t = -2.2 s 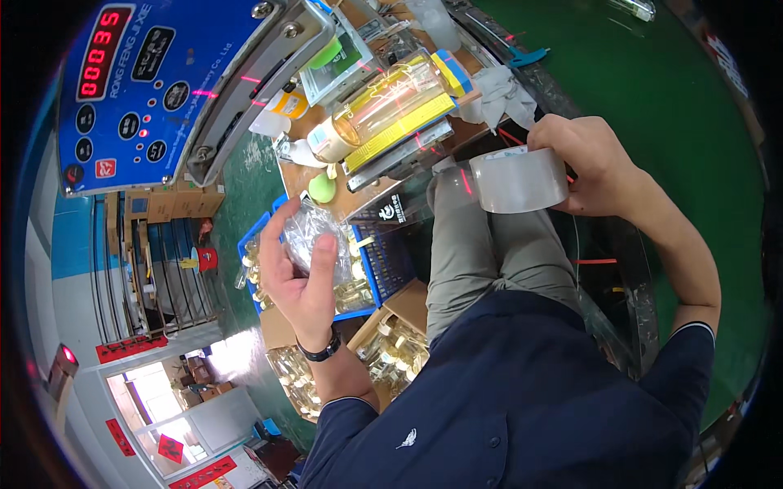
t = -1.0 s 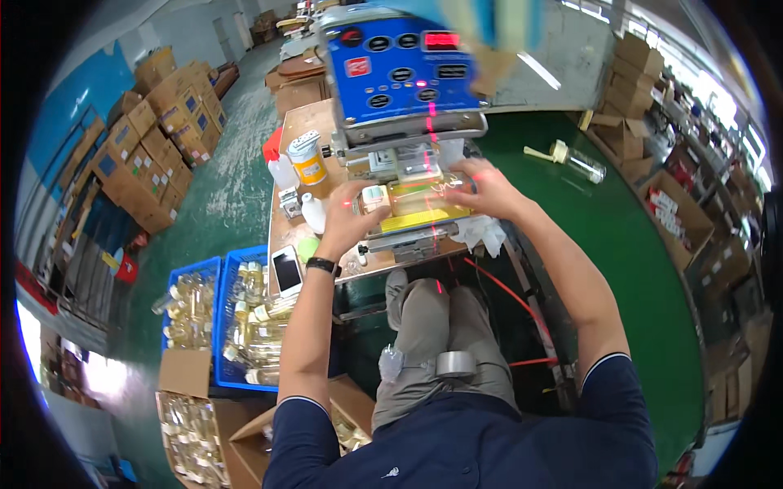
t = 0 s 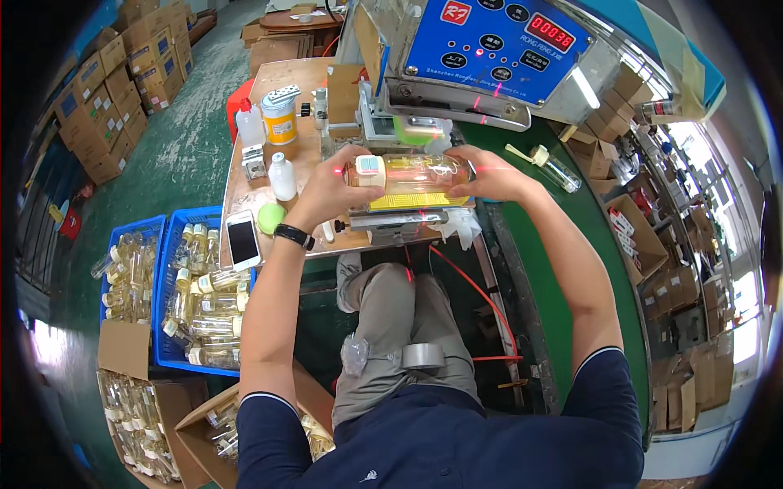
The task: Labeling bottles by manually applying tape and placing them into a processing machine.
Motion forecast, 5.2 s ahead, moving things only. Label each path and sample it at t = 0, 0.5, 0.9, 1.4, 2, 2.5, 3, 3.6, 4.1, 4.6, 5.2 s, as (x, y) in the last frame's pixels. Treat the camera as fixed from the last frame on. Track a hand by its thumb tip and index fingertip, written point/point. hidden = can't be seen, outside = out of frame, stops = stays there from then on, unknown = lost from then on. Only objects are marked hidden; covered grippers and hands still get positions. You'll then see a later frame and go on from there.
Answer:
clear bottle with cream lid: (410, 172) (344, 313) (288, 368) (291, 361) (287, 362) (261, 351) (236, 344) (397, 303) (497, 291) (478, 285) (544, 221)
left hand: (375, 195)/(367, 161) (300, 339)/(267, 282) (232, 374)/(234, 332) (237, 359)/(242, 326) (234, 360)/(242, 322) (202, 345)/(213, 305) (161, 347)/(171, 281) (348, 262)/(386, 231) (486, 241)/(519, 250) (460, 233)/(490, 237) (439, 232)/(418, 189)
right hand: (455, 191)/(452, 156) (406, 347)/(397, 290) (340, 420)/(315, 358) (330, 416)/(315, 354) (329, 415)/(313, 355) (309, 413)/(287, 346) (305, 419)/(276, 339) (427, 391)/(422, 311) (497, 364)/(502, 300) (478, 359)/(481, 294) (542, 273)/(559, 235)

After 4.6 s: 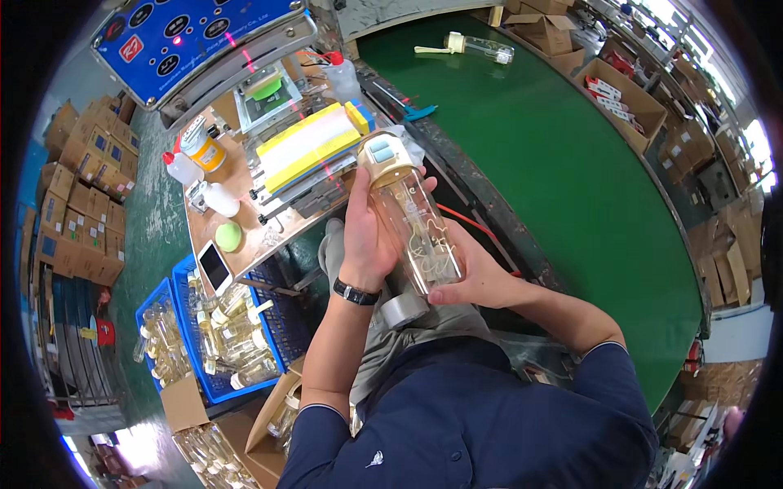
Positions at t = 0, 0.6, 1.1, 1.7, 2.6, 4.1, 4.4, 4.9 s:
roll of clear tape: (404, 309) (404, 309) (404, 309) (404, 308) (395, 317) (323, 310) (258, 270) (249, 239)
clear bottle with cream lid: (411, 215) (480, 112) (503, 102) (502, 90) stops
left hand: (359, 171)/(402, 158) (284, 194)/(247, 167) (219, 25)/(110, 47) (200, 35)/(93, 63) (201, 34)/(94, 66) (354, 331)/(330, 323) (291, 286)/(269, 284) (280, 267)/(255, 263)
right hand: (429, 302)/(420, 224) (499, 170)/(507, 120) (519, 142)/(526, 99) (427, 310)/(404, 287) (419, 326)/(392, 305) (358, 314)/(329, 306) (345, 302)/(311, 294) (392, 332)/(366, 304)

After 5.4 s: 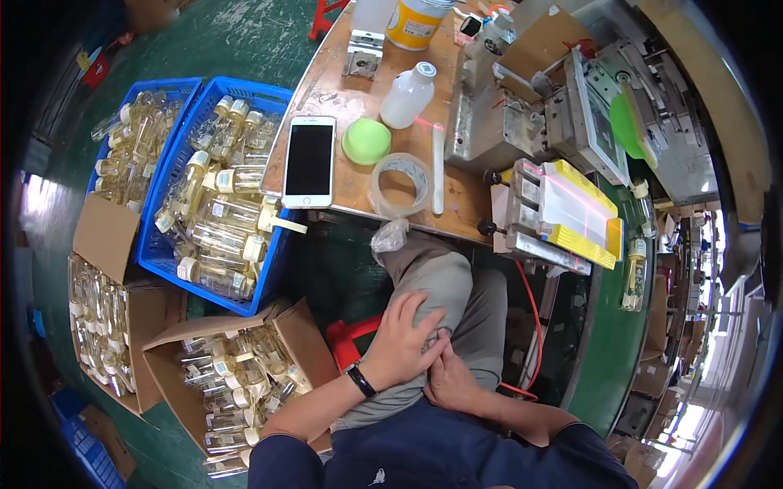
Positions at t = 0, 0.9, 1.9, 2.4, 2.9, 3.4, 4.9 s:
left hand: (442, 340)/(443, 312) (441, 338)/(442, 310) (441, 337)/(443, 309) (438, 340)/(440, 312) (438, 343)/(442, 315) (437, 339)/(440, 313) (449, 340)/(457, 298)
right hand: (423, 379)/(429, 344) (423, 383)/(428, 346) (424, 382)/(429, 344) (441, 380)/(441, 342) (748, 272)/(764, 257) (758, 268)/(763, 245) (740, 280)/(764, 262)

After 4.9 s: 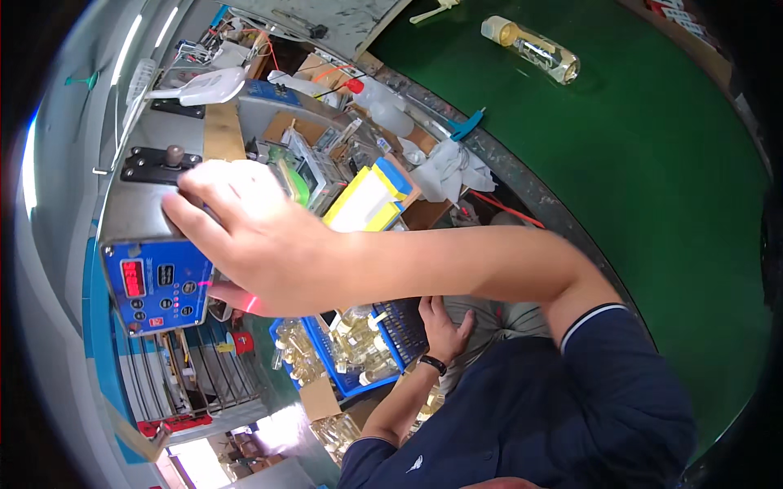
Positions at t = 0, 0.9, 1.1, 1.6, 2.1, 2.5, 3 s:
teal T-handle hex key: (454, 120) (460, 121) (453, 114) (419, 69) (316, 98) (308, 93) (309, 91)
left hand: (470, 313)/(439, 288) (470, 312)/(439, 289) (470, 312)/(439, 289) (398, 325)/(394, 312) (262, 198)/(263, 192) (261, 192)/(263, 185) (261, 190)/(264, 183)
right hand: (229, 276)/(183, 197) (472, 145)/(461, 136) (476, 137)/(463, 127) (440, 72)/(428, 64) (329, 84)/(325, 89) (314, 77)/(315, 90) (314, 93)/(316, 88)

